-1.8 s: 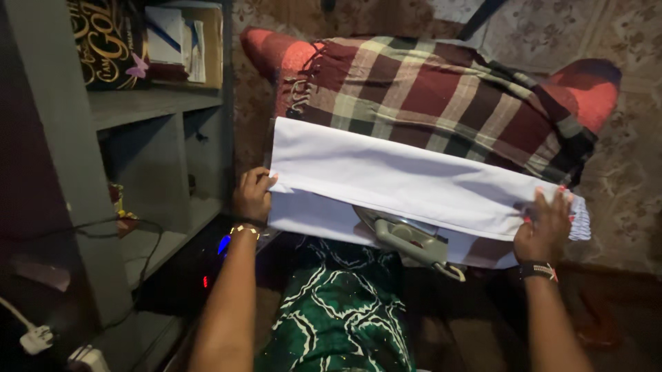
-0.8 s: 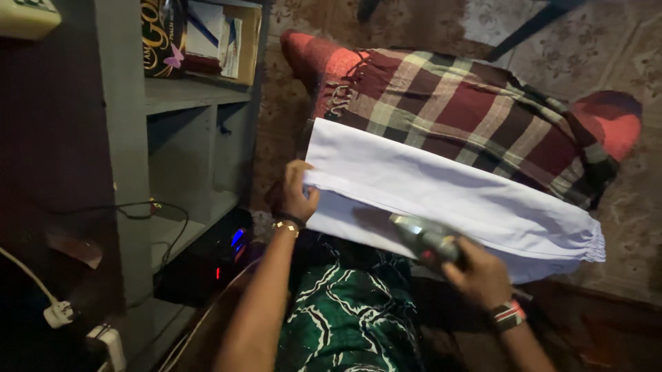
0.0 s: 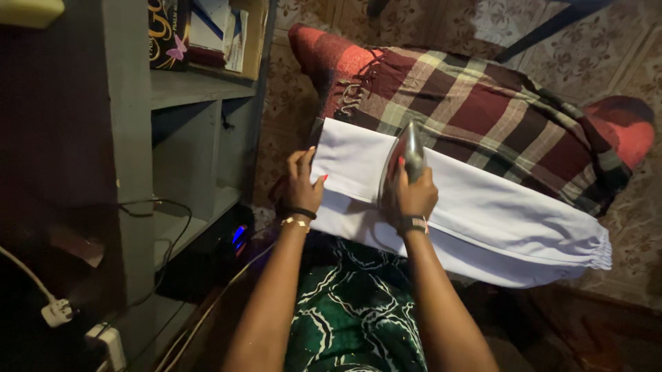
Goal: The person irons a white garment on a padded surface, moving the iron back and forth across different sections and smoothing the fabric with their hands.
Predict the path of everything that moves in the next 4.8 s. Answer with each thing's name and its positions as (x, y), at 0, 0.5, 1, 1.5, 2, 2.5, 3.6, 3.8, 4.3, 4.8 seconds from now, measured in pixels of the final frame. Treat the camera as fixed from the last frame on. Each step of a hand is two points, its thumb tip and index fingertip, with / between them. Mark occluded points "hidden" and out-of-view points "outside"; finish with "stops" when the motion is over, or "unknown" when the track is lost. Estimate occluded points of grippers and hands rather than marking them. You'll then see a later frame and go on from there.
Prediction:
grey and chrome clothes iron: (404, 174) (416, 205) (430, 180) (409, 190) (389, 188) (359, 159) (375, 174) (403, 195) (362, 178) (349, 184)
left hand: (325, 177)/(314, 150) (365, 180)/(369, 170) (367, 171)/(371, 161) (367, 167)/(369, 160) (328, 167)/(318, 150) (326, 169)/(314, 160) (326, 176)/(311, 165) (329, 188)/(314, 181) (319, 187)/(313, 182) (316, 185)/(311, 184)
right hand: (399, 164)/(413, 169) (420, 191)/(432, 200) (435, 168)/(443, 174) (406, 189)/(422, 191) (384, 198)/(395, 182) (344, 170)/(356, 155) (367, 184)/(378, 173) (396, 198)/(410, 195) (350, 192)/(365, 182) (337, 198)/(353, 185)

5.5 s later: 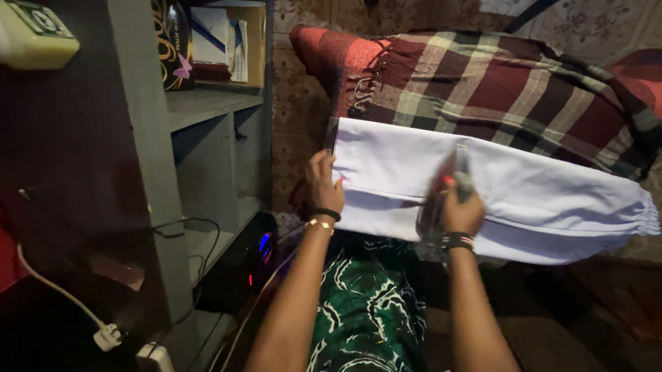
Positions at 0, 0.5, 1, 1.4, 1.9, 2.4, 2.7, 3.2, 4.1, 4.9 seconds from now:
grey and chrome clothes iron: (449, 194) (441, 148) (444, 164) (431, 157) (439, 153) (457, 159) (463, 192) (447, 169) (485, 200) (505, 186)
left hand: (342, 178)/(336, 156) (381, 187)/(354, 136) (382, 195)/(353, 135) (382, 185)/(353, 135) (383, 185)/(354, 134) (382, 185)/(356, 133) (382, 185)/(354, 134) stops
right hand: (452, 179)/(463, 186) (439, 138)/(451, 143) (433, 162)/(452, 163) (426, 164)/(438, 154) (432, 154)/(443, 155) (452, 152)/(465, 153) (468, 178)/(476, 186) (438, 167)/(452, 169) (504, 182)/(495, 200) (552, 187)/(519, 187)

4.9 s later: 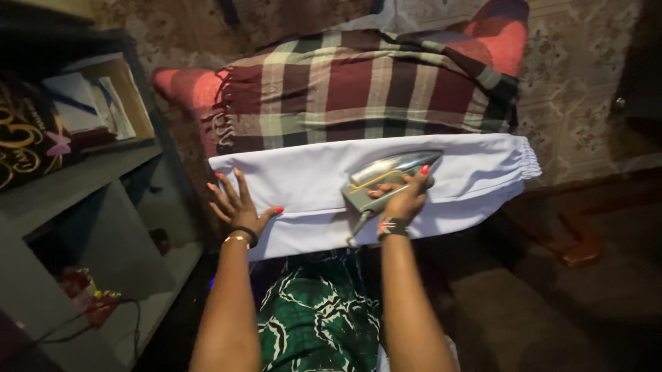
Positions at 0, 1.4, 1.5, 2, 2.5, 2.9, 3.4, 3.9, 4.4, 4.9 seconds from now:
grey and chrome clothes iron: (389, 180) (461, 188) (446, 188) (384, 207) (462, 200) (407, 191) (467, 171) (415, 177) (463, 166) (397, 169)
right hand: (425, 171)/(404, 176) (504, 176)/(482, 184) (493, 181)/(475, 183) (417, 200)/(401, 202) (501, 191)/(481, 200) (440, 177)/(430, 185) (516, 161)/(487, 167) (447, 163)/(436, 171) (514, 155)/(486, 163) (431, 153)/(418, 160)

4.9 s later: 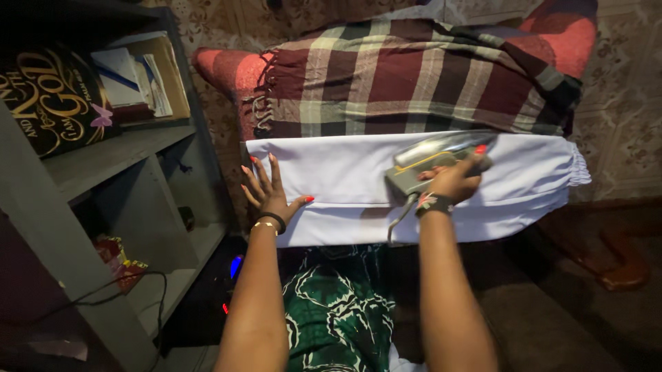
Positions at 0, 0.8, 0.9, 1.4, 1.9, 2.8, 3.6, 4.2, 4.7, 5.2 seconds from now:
grey and chrome clothes iron: (439, 167) (433, 192) (415, 195) (485, 194) (373, 169) (362, 157) (459, 172) (448, 174) (385, 194) (347, 155)
right hand: (480, 154)/(462, 160) (459, 182)/(460, 186) (440, 192)/(441, 196) (523, 178)/(515, 183) (366, 168)/(382, 162) (348, 155)/(372, 152) (480, 151)/(482, 158) (472, 151)/(473, 163) (390, 181)/(404, 180) (338, 152)/(355, 148)

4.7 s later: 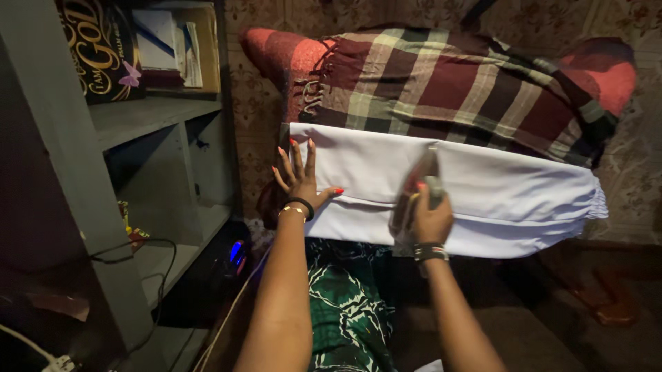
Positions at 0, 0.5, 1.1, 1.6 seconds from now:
grey and chrome clothes iron: (419, 197) (393, 153) (387, 179) (328, 162)
left hand: (343, 195)/(310, 144) (341, 195)/(307, 145) (301, 181)/(282, 173) (296, 193)/(286, 195)
right hand: (427, 185)/(438, 186) (386, 147)/(401, 147) (384, 194)/(392, 179) (307, 166)/(330, 158)

